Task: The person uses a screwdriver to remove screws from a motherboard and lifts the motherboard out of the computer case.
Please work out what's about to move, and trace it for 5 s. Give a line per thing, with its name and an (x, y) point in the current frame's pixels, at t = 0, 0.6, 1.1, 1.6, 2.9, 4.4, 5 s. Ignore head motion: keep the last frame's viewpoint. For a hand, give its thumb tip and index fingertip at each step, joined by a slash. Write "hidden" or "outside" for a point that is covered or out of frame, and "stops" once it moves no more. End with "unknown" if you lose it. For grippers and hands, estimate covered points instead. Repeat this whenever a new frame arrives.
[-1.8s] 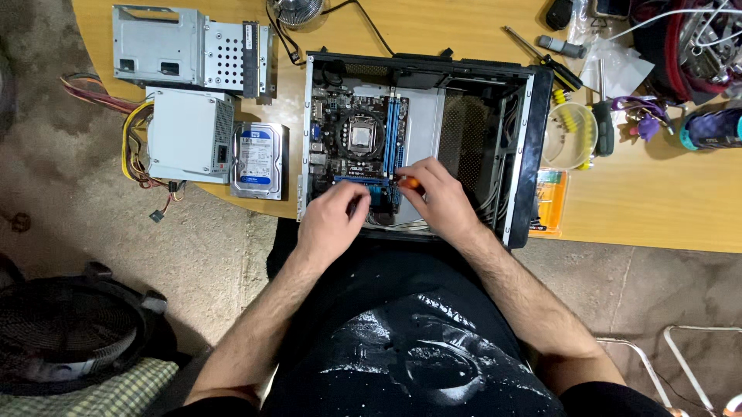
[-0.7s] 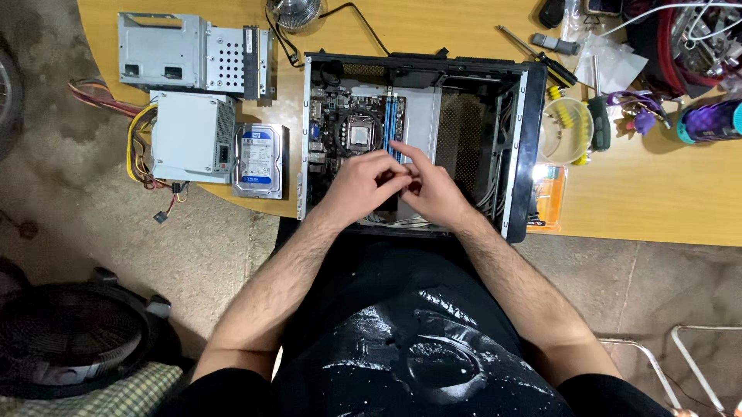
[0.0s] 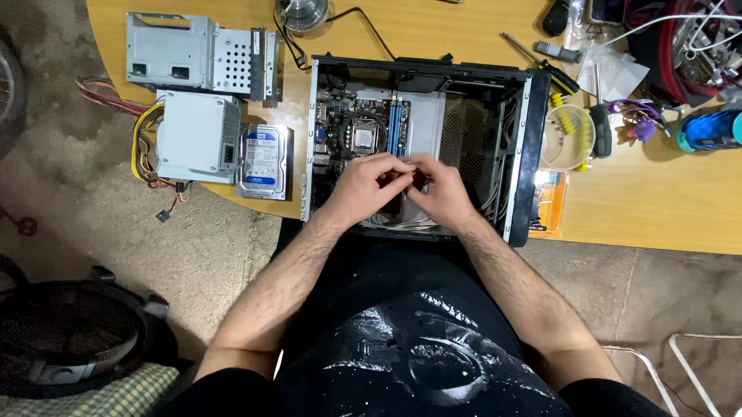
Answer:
orange-handled screwdriver: (413, 177) (408, 174) (406, 173) (429, 165) (443, 163) stops
left hand: (410, 173)/(410, 170) (391, 165)/(394, 155) (382, 166)/(388, 159) (398, 181)/(395, 179) (399, 186)/(401, 191) (399, 189)/(401, 191) (381, 164)/(385, 165)
right hand: (406, 184)/(405, 162) (400, 182)/(397, 166) (399, 183)/(395, 164) (420, 171)/(418, 153) (435, 165)/(434, 149) (443, 161)/(445, 145) (439, 160)/(441, 148)

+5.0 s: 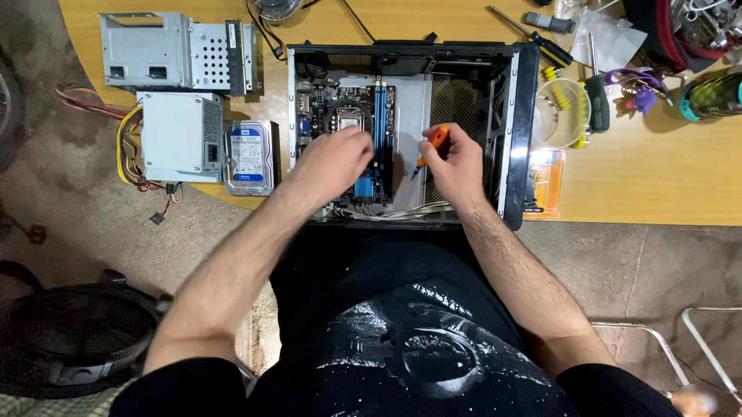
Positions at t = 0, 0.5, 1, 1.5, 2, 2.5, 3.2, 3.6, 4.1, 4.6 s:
orange-handled screwdriver: (430, 146) (416, 165) (414, 166) (463, 154) (628, 112) (624, 109) (431, 86) (425, 89) (425, 86) (404, 78)
left hand: (365, 155)/(370, 155) (360, 207)/(342, 222) (358, 204)/(342, 222) (364, 206)/(346, 219) (365, 206)/(350, 219) (364, 203)/(351, 214) (363, 204)/(350, 211) stops
right hand: (425, 146)/(426, 133) (412, 169)/(416, 153) (409, 171)/(411, 154) (453, 157)/(463, 138) (637, 100)/(646, 95) (626, 99)/(643, 94) (430, 82)/(435, 75) (418, 84)/(424, 77) (421, 84)/(427, 75) (395, 85)/(406, 63)

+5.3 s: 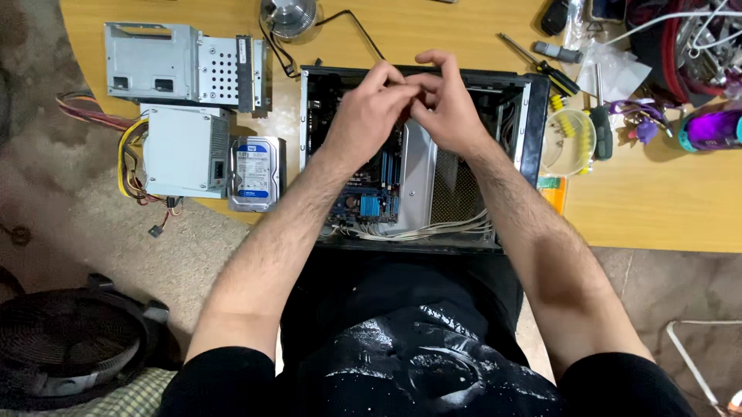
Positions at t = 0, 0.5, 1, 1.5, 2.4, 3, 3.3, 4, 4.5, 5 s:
orange-handled screwdriver: (414, 95) (411, 93) (405, 93) (401, 96) (403, 96) (406, 90) (408, 91) (428, 93) (583, 119) (614, 138)
left hand: (417, 101)/(416, 93) (414, 99)/(425, 80) (414, 98)/(399, 96) (415, 100)/(398, 89) (411, 98)/(401, 95) (410, 97)/(406, 88) (412, 97)/(407, 87) (412, 100)/(420, 92) (391, 218)/(397, 215) (417, 227)/(423, 226)
right hand: (410, 100)/(416, 66) (415, 105)/(418, 37) (408, 111)/(408, 60) (410, 107)/(406, 68) (405, 112)/(404, 71) (406, 103)/(402, 81) (408, 103)/(402, 80) (427, 104)/(425, 76) (593, 121)/(615, 94) (616, 141)/(636, 128)

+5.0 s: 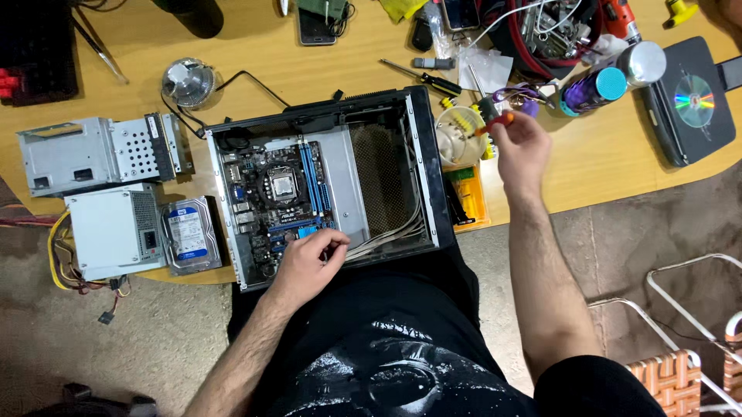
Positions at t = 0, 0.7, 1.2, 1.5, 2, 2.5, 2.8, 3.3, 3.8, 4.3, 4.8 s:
orange-handled screwdriver: (492, 124) (329, 147) (236, 145) (236, 147) (231, 149) (232, 146) (232, 147) (223, 146) stops
left hand: (342, 245)/(346, 242) (279, 223)/(269, 233) (247, 219)/(237, 234) (250, 218)/(238, 233) (226, 157)/(205, 118) (221, 140)/(214, 128) (223, 139)/(216, 131) (221, 131)/(221, 131) (223, 137)/(223, 132) (217, 128)/(220, 133) (223, 130)/(221, 128)
right hand: (493, 125)/(504, 111) (328, 149)/(339, 122) (240, 149)/(240, 131) (240, 151)/(240, 138) (237, 154)/(237, 144) (237, 153)/(239, 143) (236, 153)/(240, 145) (222, 149)/(211, 146) (228, 151)/(215, 147) (221, 152)/(211, 147) (222, 155)/(212, 145)

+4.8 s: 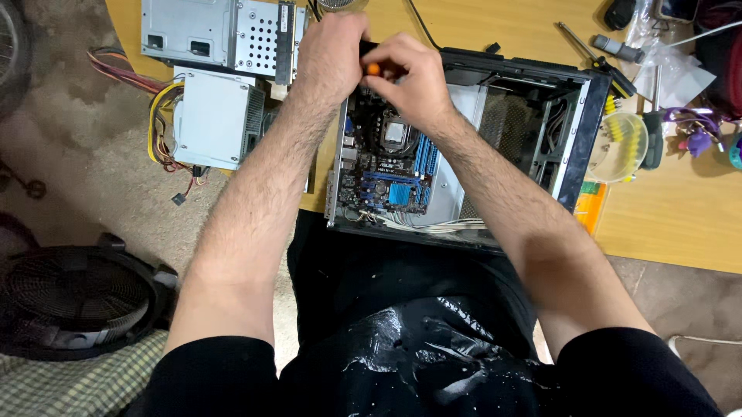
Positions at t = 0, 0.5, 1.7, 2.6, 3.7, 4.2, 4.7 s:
orange-handled screwdriver: (372, 70) (373, 64) (712, 150) (505, 190) (510, 171) stops
left hand: (364, 46)/(363, 44) (363, 56)/(363, 47) (441, 197)/(440, 189) (423, 244)/(394, 261) (341, 163)/(335, 139) stops
right hand: (364, 77)/(362, 64) (373, 71)/(367, 50) outside (489, 206)/(505, 198) (424, 162)/(436, 153) (429, 161)/(451, 145) (447, 159)/(453, 139)

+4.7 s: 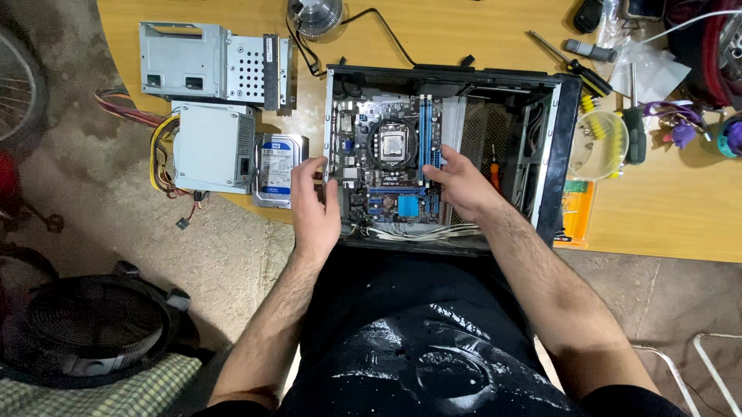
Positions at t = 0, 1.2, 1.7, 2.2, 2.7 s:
black and blue ASUS motherboard: (390, 161) (440, 157) (434, 192) (457, 213) (452, 234)
left hand: (327, 179)/(322, 157) (350, 191)/(352, 168) (387, 213)/(373, 188) (422, 236)/(417, 205) (411, 257)/(407, 224)
right hand: (434, 170)/(439, 150) (483, 168)/(477, 143) (487, 205)/(478, 180) (521, 196)/(513, 191) (524, 226)/(521, 213)

